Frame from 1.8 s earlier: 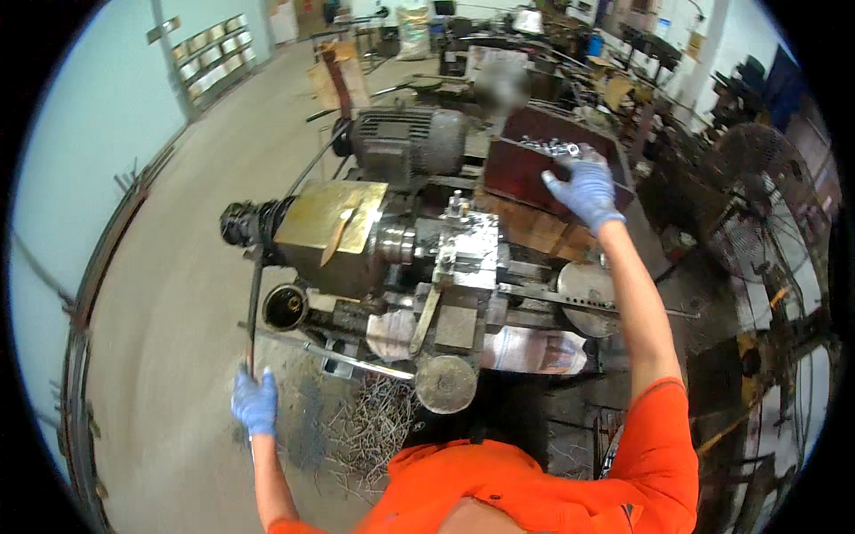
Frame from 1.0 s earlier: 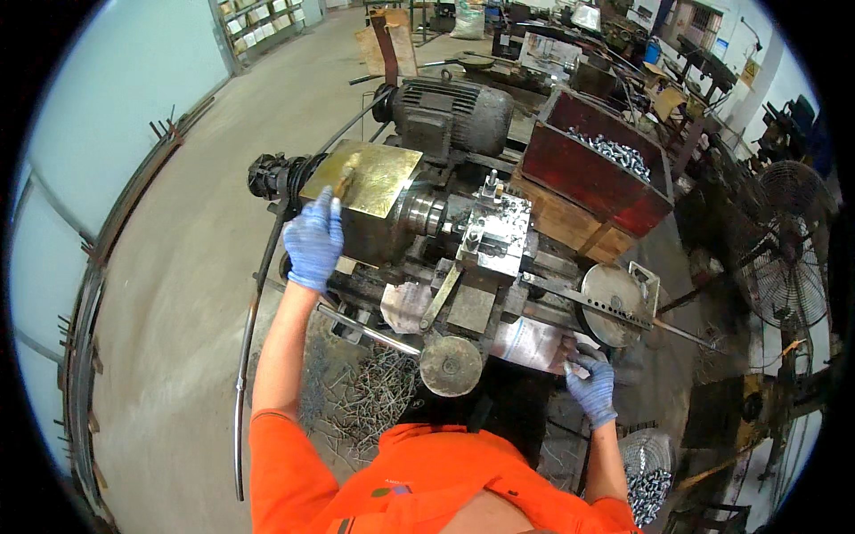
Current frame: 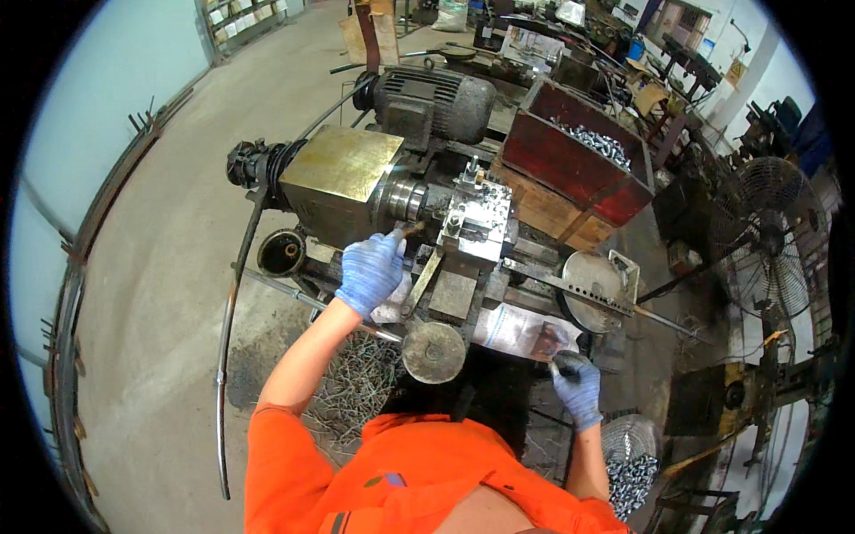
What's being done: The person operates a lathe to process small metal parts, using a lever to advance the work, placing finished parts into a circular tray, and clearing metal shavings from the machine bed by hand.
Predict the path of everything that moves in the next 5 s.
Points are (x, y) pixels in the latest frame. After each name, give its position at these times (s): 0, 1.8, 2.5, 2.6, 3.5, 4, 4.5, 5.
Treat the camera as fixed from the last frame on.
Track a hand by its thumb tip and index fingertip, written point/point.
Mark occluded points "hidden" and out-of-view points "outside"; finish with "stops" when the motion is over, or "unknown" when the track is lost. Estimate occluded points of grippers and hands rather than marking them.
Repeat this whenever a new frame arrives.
wooden-handled brush: (406, 231) hidden (341, 175) stops
long bent steel collet lever: (227, 318) (227, 318) (227, 318) (227, 318) (227, 318) (227, 318) (216, 332) (192, 322)
small shiny metal fitting: hidden hidden (532, 323) (517, 317) (425, 201) (424, 201) hidden hidden
left hand: (405, 243)/(402, 231) (342, 281)/(336, 284) (537, 331)/(524, 323) (531, 327)/(513, 326) (256, 289)/(253, 276) (235, 338)/(220, 327) (215, 357)/(206, 351) (192, 337)/(190, 333)
right hand: (552, 367)/(556, 359) (611, 439)/(616, 449) (514, 370)/(525, 339) (505, 363)/(514, 335) (426, 234)/(436, 218) (418, 230)/(432, 217) (416, 229)/(432, 204) (403, 221)/(430, 207)

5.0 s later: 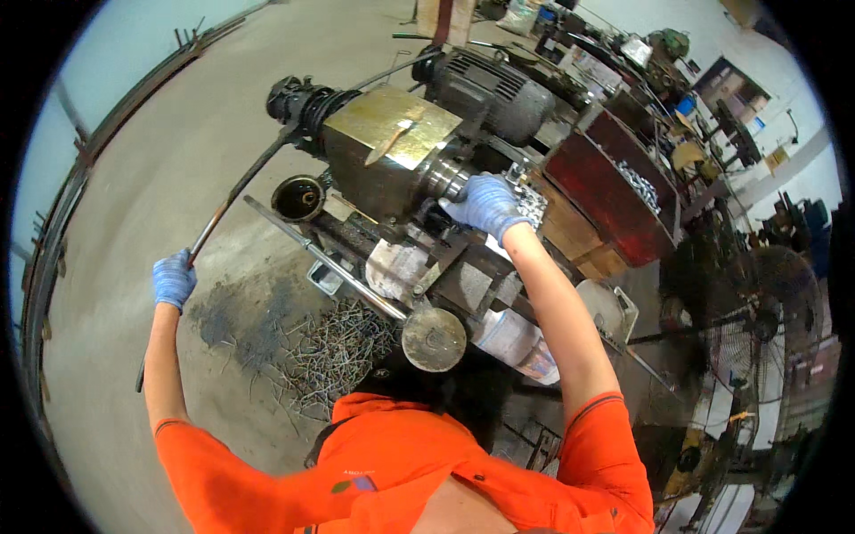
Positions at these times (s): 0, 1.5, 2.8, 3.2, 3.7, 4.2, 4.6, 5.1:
long bent steel collet lever: (195, 250) (216, 249) stops
straight steel feed lever: (649, 368) (651, 369) (605, 432) stops
lathe carriage with shiny tool block: (522, 210) (522, 210) (508, 221) stops
left hand: (188, 264)/(186, 260) (302, 264)/(296, 258) (332, 218)/(321, 217) stops
right hand: (445, 207)/(473, 201) (637, 365)/(646, 363) (597, 485)/(602, 491) (595, 487)/(602, 492) (592, 490)/(600, 494) stops

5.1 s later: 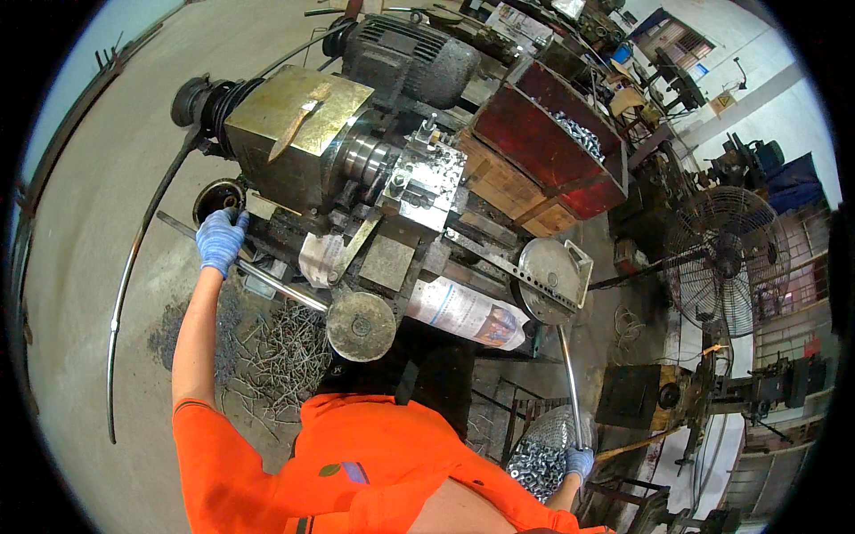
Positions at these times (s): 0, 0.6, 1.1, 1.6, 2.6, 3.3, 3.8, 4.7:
straight steel feed lever: (572, 390) (571, 390) (571, 390) (570, 390) (568, 391) (568, 392) (578, 380) (607, 309)
left hand: (245, 213)/(235, 215) (244, 213)/(234, 215) (243, 213)/(232, 214) (243, 213)/(233, 213) (243, 212)/(232, 213) (242, 212)/(231, 213) (240, 212)/(230, 214) (185, 244)/(190, 243)
right hand: (571, 447)/(580, 452) (569, 451)/(581, 454) (567, 452)/(583, 453) (565, 453)/(577, 456) (564, 455)/(576, 457) (558, 456)/(576, 458) (560, 404)/(580, 401) (581, 343)/(601, 337)

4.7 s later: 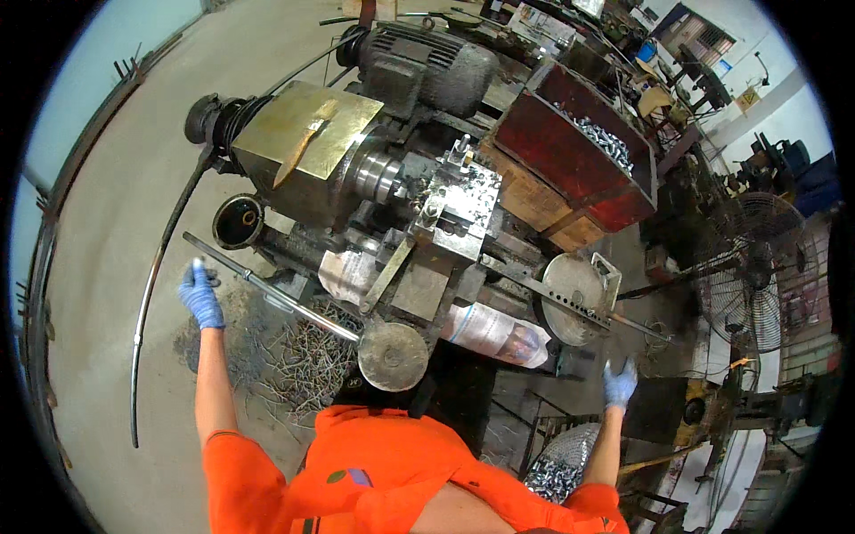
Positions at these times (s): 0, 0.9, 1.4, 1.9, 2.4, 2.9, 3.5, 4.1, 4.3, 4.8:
wooden-handled brush: (306, 140) (306, 140) (306, 140) (306, 140) (306, 140) (306, 140) (306, 140) (315, 137) (297, 142) (406, 200)
long bent steel collet lever: (147, 291) (147, 291) (147, 291) (147, 291) (162, 294) (172, 308) (182, 306) (173, 312) stops
small shiny metal fitting: (403, 188) (403, 188) (403, 188) (403, 188) (405, 183) (417, 185) (433, 187) hidden hidden hidden
left hand: (205, 262)/(211, 260) (285, 298)/(277, 296) (247, 315)/(242, 313) (202, 280)/(203, 271) (166, 300)/(159, 307) (184, 314)/(173, 326) (193, 319)/(177, 310) (311, 172)/(302, 140) (284, 168)/(281, 150) (397, 218)/(396, 204)
right hand: (611, 362)/(631, 356) (548, 292)/(552, 287) (421, 162)/(429, 176) (430, 168)/(443, 170) (388, 200)/(410, 198) (382, 207)/(413, 202) (430, 190)/(458, 188) (515, 293)/(530, 273) (528, 332)/(538, 319) (532, 353)/(540, 345)

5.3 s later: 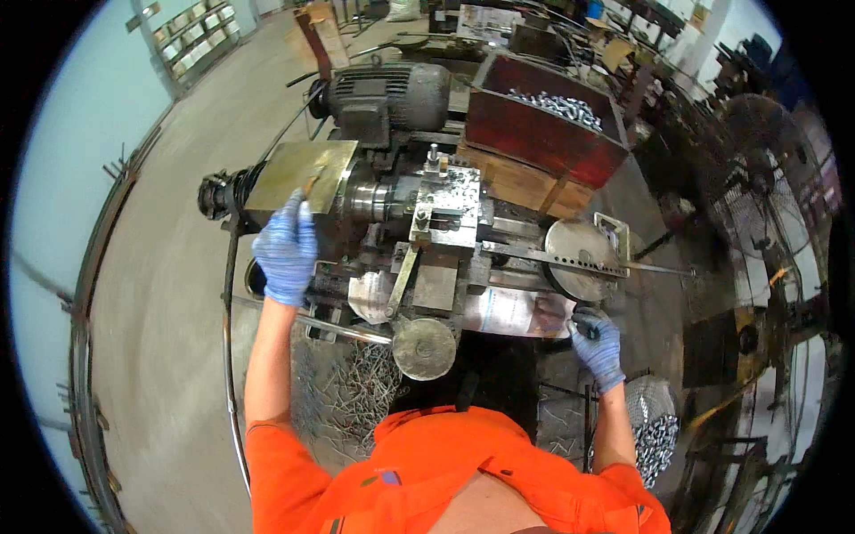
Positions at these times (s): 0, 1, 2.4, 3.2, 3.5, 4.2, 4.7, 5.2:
small shiny metal fitting: hidden hidden hidden (489, 277) (476, 281) (457, 284) (426, 230) hidden
left hand: (309, 209)/(304, 195) (334, 281)/(330, 283) (450, 263)/(449, 253) (465, 277)/(487, 261) (450, 282)/(476, 258) (448, 273)/(458, 260) (294, 295)/(291, 286) (245, 367)/(246, 369)
right hand: (569, 326)/(575, 317) (626, 410)/(631, 413) (552, 328)/(558, 322) (454, 315)/(461, 306) (447, 322)/(457, 314) (448, 316)/(458, 295) (408, 264)/(420, 241) (390, 226)/(411, 211)

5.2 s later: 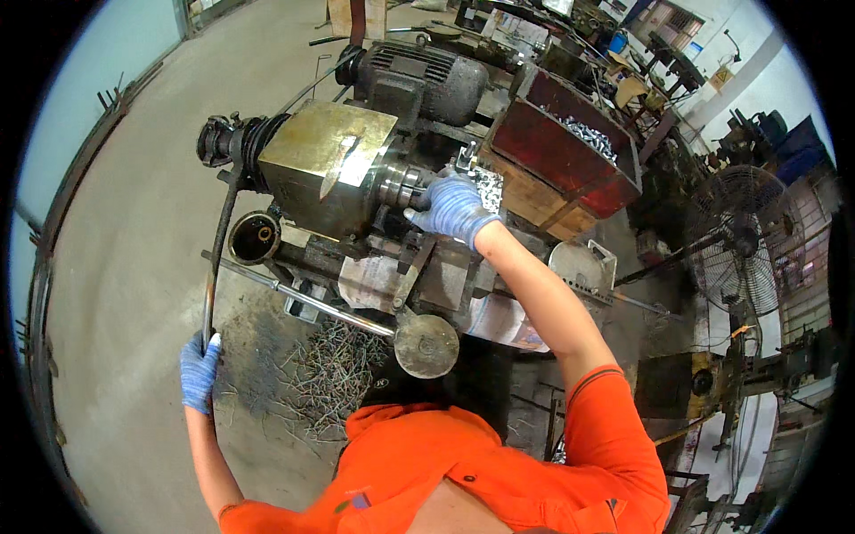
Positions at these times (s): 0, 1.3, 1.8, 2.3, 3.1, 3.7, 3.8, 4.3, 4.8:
long bent steel collet lever: (208, 314) (146, 299) (167, 315) stops
straight steel feed lever: (644, 304) (644, 304) (644, 304) (640, 309) (617, 375) (613, 382) stops
lathe carriage with shiny tool block: (476, 196) (476, 196) (476, 196) (466, 205) (451, 201) (453, 200) (452, 199) stops
left hand: (217, 337)/(217, 339) (144, 312)/(138, 302) (305, 311)/(293, 307) (258, 297)/(252, 290) (282, 248)/(273, 248) stops
right hand: (410, 216)/(432, 205) (402, 207)/(427, 202) (556, 256)/(564, 253) (627, 308)/(638, 299) (620, 401)/(628, 403) (618, 437)/(625, 440) stops

